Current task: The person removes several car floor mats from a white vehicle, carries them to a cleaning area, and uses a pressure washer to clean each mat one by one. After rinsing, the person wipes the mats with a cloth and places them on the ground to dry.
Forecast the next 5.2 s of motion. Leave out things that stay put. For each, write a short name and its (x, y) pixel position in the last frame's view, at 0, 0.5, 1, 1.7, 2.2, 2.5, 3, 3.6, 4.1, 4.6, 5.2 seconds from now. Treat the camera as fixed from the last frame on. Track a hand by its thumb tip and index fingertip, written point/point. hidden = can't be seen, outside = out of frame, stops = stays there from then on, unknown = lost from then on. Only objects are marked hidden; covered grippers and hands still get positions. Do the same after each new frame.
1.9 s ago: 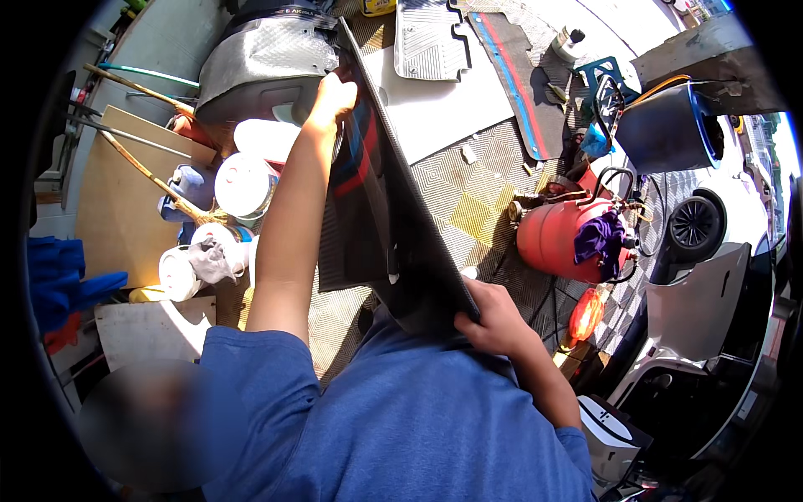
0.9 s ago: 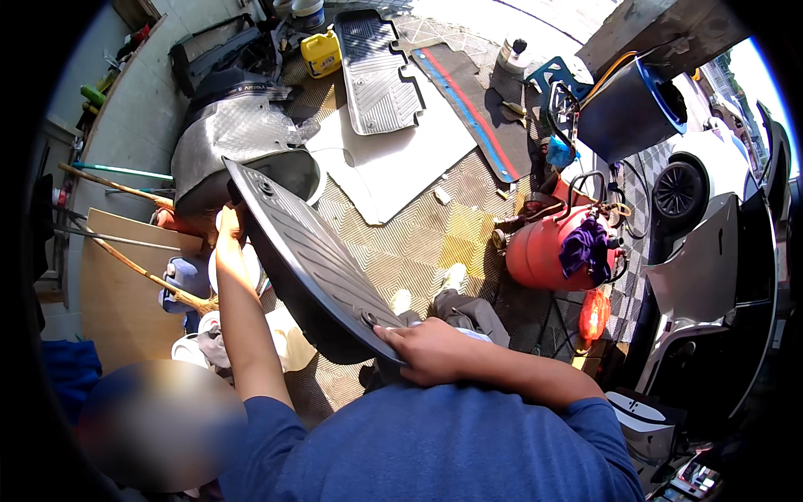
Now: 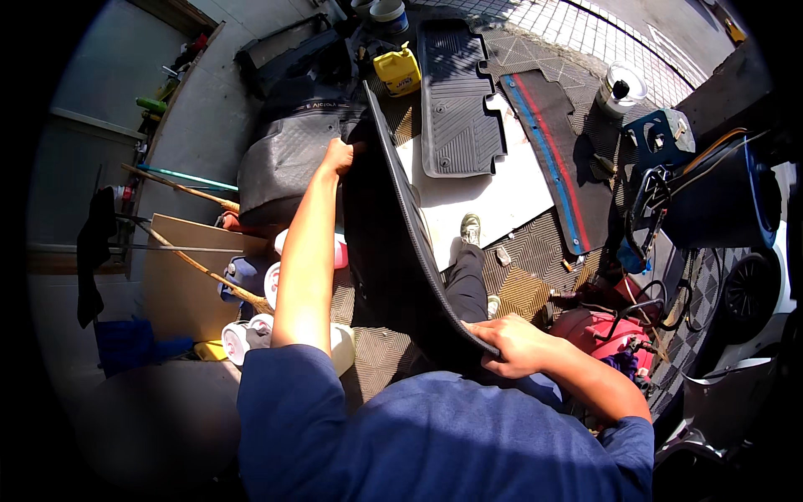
black ribbed rubber floor mat: (414, 241) (500, 132) (547, 125) (582, 47) (622, 40) (633, 43) (619, 24) outside (564, 33) (564, 33) hidden
small carpet mat with red and blue stripes: (374, 245) (386, 125) (352, 65) (432, 101) outside outside (501, 35) (501, 35) (501, 35) (501, 35) hidden
left hand: (362, 146)/(349, 155) (334, 72)/(338, 73) (328, 83)/(333, 94) (399, 73)/(395, 75) outside outside (485, 63)/(482, 69) (484, 5)/(486, 7) outside/(500, 1) outside (619, 5)/(619, 7)
right hand: (489, 359)/(461, 323) (537, 203)/(534, 194) (585, 152)/(585, 152) (635, 70)/(638, 74) (666, 59)/(669, 61) (673, 51)/(675, 55) (673, 17)/(670, 20) outside (599, 24)/(597, 28) (643, 31)/(641, 34) (670, 56)/(668, 57)

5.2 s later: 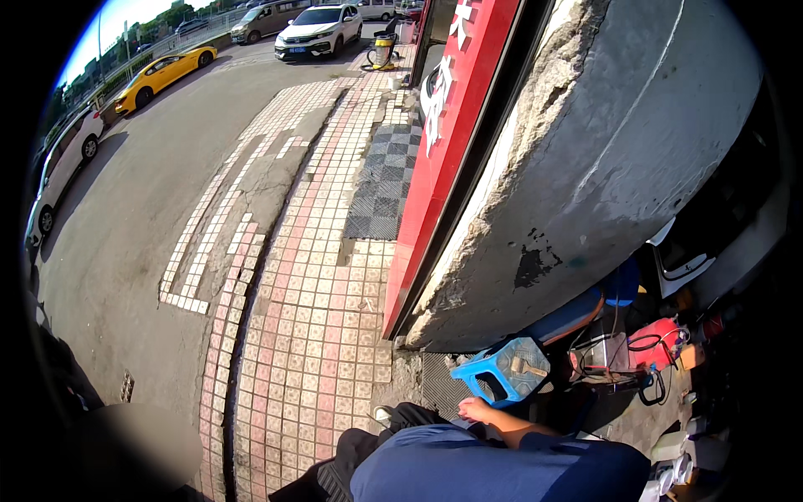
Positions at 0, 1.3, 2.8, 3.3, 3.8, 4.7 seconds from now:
left hand: (347, 487)/(349, 486) (273, 206)/(274, 212) (350, 65)/(350, 66) (396, 63)/(395, 64) (427, 62)/(426, 62) (479, 66)/(479, 66)
right hand: (459, 408)/(457, 409) (361, 135)/(360, 138) (396, 83)/(394, 83) (422, 74)/(420, 75) (463, 36)/(463, 36) (512, 24)/(512, 27)

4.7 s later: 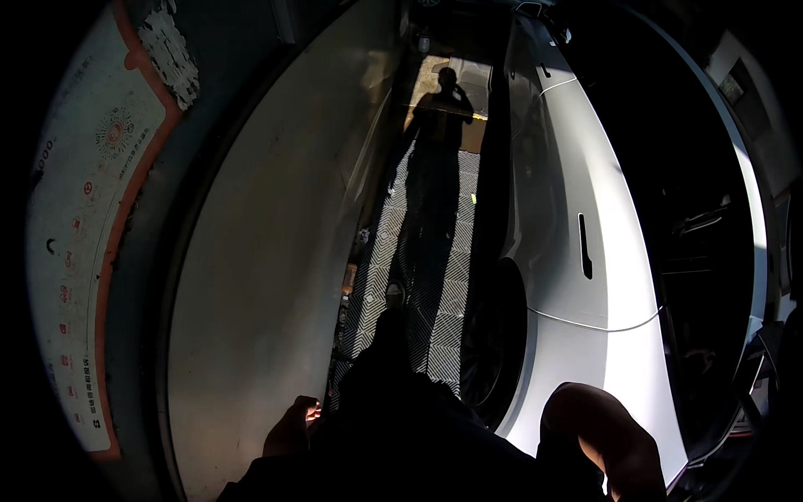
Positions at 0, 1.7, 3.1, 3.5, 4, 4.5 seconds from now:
black ribbed rubber floor mat with footrest: hidden outside (461, 57) (469, 56) (472, 41) (469, 37)
striped carpet mat with heel pad: hidden hidden (454, 64) (456, 67) (462, 23) outside
left hand: (319, 402)/(320, 404) (398, 54)/(397, 57) (441, 62)/(439, 59) (446, 64)/(444, 66) (449, 20)/(449, 20) outside

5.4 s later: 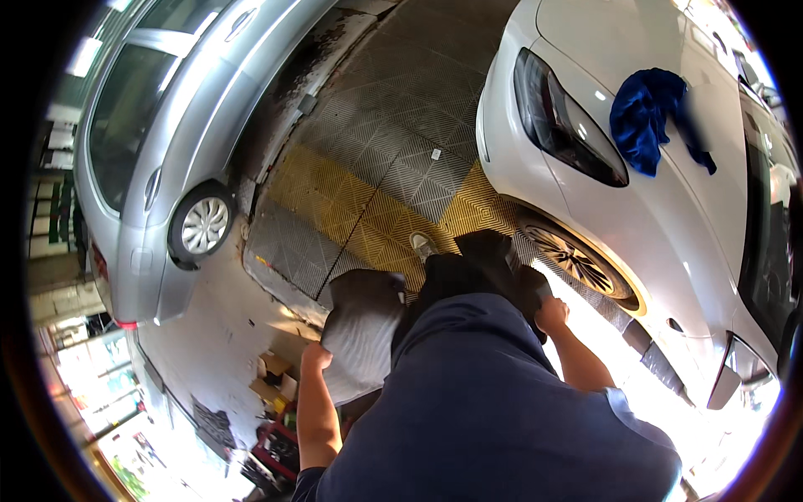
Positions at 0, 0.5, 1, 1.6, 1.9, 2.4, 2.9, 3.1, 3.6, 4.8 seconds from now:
black ribbed rubber floor mat with footrest: (502, 266) (449, 203) (418, 135) (435, 60) (457, 20) outside outside outside outside outside
striped carpet mat with heel pad: (361, 329) (305, 202) (293, 104) outside outside outside outside outside outside outside
left hand: (329, 354)/(323, 352) (295, 250)/(287, 249) (278, 120)/(273, 123) (328, 7)/(324, 4) outside outside outside outside outside outside
right hand: (543, 313)/(543, 309) (455, 217)/(461, 220) (403, 118)/(411, 124) (438, 15)/(446, 21) outside outside outside outside outside unknown

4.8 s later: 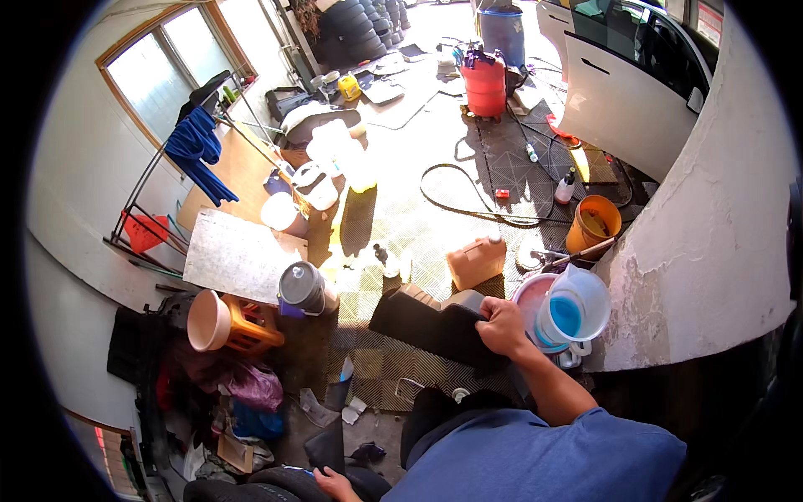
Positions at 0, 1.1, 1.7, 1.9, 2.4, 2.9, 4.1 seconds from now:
black ribbed rubber floor mat with footrest: (439, 326) (430, 89) (422, 64) (415, 51) (428, 99) stops
striped carpet mat with heel pad: (329, 439) (348, 145) (369, 90) (368, 66) (381, 122) stops
left hand: (327, 465)/(317, 466) (334, 149)/(332, 153) (362, 86)/(362, 88) (362, 69)/(364, 68) (368, 112)/(368, 115) (378, 110)/(379, 110) (458, 43)/(459, 44)
right hand: (488, 318)/(495, 317) (452, 85)/(454, 80) (438, 54)/(439, 50) (431, 43)/(432, 40) (438, 86)/(437, 86) (476, 84)/(475, 84) (504, 86)/(504, 89)

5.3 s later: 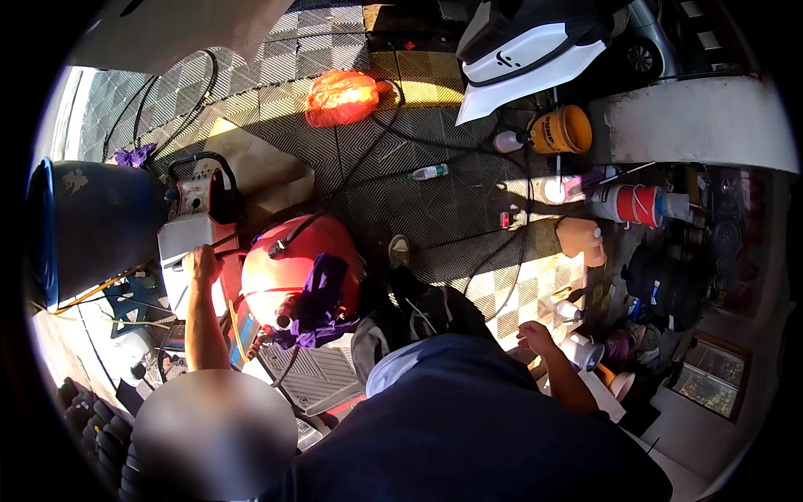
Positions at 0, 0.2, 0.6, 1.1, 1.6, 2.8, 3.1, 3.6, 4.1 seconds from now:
pink pressure washer spray gun: hidden (244, 237) (266, 187) (550, 297) (475, 301) (720, 410) (692, 334) (579, 323) (518, 380)
black pressure washer hose: (320, 207) (293, 203) (240, 166) (505, 281) (617, 352) (547, 407) (519, 443) (582, 450) (583, 461)
left hand: (217, 261)/(209, 258) (195, 245)/(187, 245) (185, 210)/(174, 215) (490, 359)/(461, 404) (606, 409)/(596, 424) (487, 380)/(477, 383) (445, 461)/(448, 464) outside outside
right hand: (522, 327)/(520, 328) (520, 313)/(518, 312) (492, 305)/(490, 301) (456, 234)/(428, 240) (484, 282)/(485, 292) (728, 420)/(728, 411) (712, 332)/(700, 334) (597, 302)/(583, 320) (520, 372)/(515, 380)

